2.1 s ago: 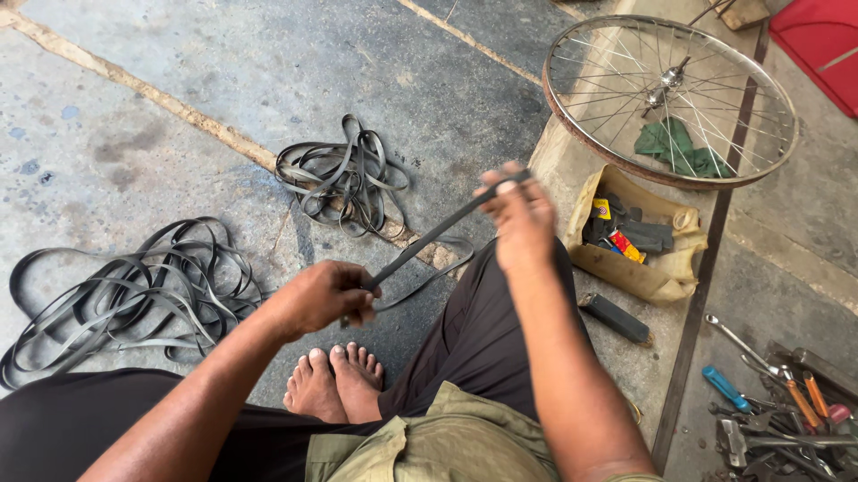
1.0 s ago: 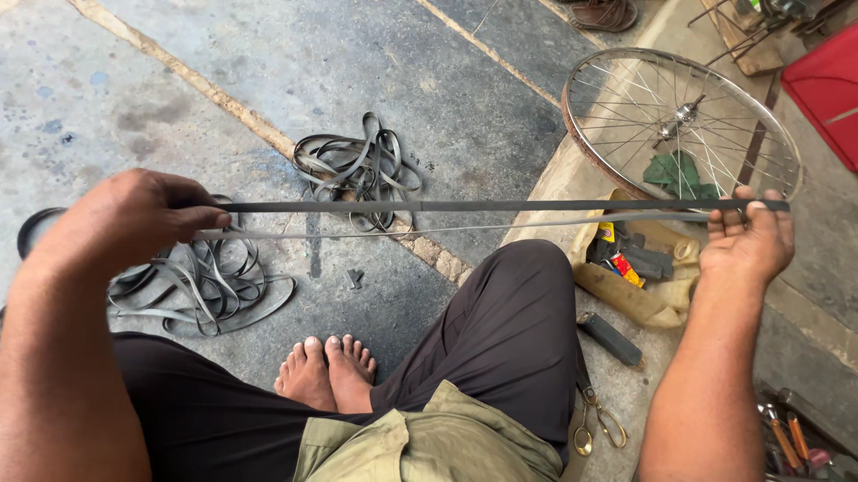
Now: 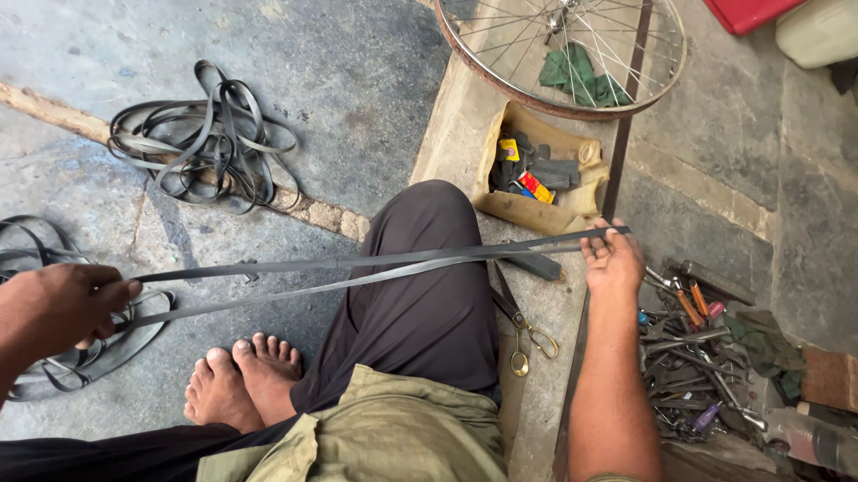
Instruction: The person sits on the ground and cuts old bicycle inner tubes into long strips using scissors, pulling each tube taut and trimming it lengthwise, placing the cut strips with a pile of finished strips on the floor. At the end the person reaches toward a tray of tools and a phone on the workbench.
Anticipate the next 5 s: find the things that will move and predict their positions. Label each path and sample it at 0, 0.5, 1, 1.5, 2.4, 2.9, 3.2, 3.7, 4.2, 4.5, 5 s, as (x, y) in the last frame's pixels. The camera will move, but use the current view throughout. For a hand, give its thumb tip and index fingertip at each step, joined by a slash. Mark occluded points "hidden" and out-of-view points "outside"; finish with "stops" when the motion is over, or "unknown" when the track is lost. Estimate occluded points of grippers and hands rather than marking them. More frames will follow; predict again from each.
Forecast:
long black rubber inner tube strip: (382, 261) (394, 236) (497, 207) (491, 224) (473, 226) (371, 193) (261, 205) (203, 248) (206, 255) (209, 257) (173, 256)
left hand: (147, 287)/(125, 312) (155, 260)/(138, 279) (383, 257)/(390, 230) (375, 261)/(374, 282) (351, 286)/(341, 286) (321, 238)/(326, 201) (257, 241)/(260, 227) (165, 230)/(192, 223) (196, 247)/(207, 235) (199, 245)/(209, 234) (204, 269)/(166, 197)
right hand: (613, 222)/(619, 207) (626, 196)/(637, 179) (639, 190)/(657, 172) (627, 191)/(638, 174) (599, 171)/(605, 146) (384, 187)/(365, 113) (278, 218)/(244, 135) (212, 252)/(195, 207) (210, 258)/(195, 205) (203, 246)/(199, 224) (188, 229)/(185, 212)

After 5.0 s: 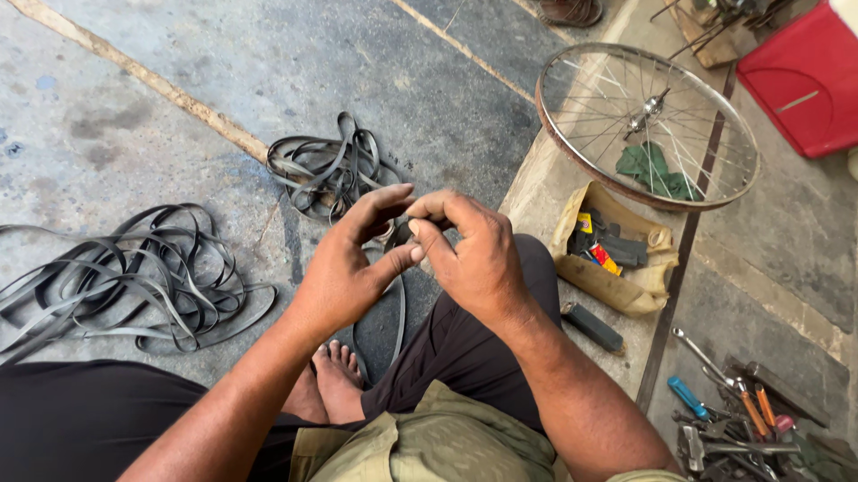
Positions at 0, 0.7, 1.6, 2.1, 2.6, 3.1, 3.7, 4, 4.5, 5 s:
long black rubber inner tube strip: (399, 238) (448, 217) (424, 228) (412, 227) (421, 225) (434, 224) (436, 228) (440, 233) (468, 235) (488, 214)
left hand: (417, 252)/(405, 196) (403, 253)/(416, 271) (411, 255)/(420, 238) (403, 247)/(414, 212) (406, 254)/(423, 220) (404, 266)/(423, 230) (428, 253)/(417, 260) (433, 257)/(437, 245) (427, 270)/(432, 263) (381, 234)/(383, 224)
right hand: (417, 221)/(421, 208) (541, 169)/(540, 163) (481, 175)/(477, 158) (424, 228)/(427, 198) (448, 199)/(456, 166) (456, 209)/(474, 158) (469, 245)/(469, 182) (474, 231)/(460, 182) (548, 192)/(538, 151) (642, 211)/(625, 175)

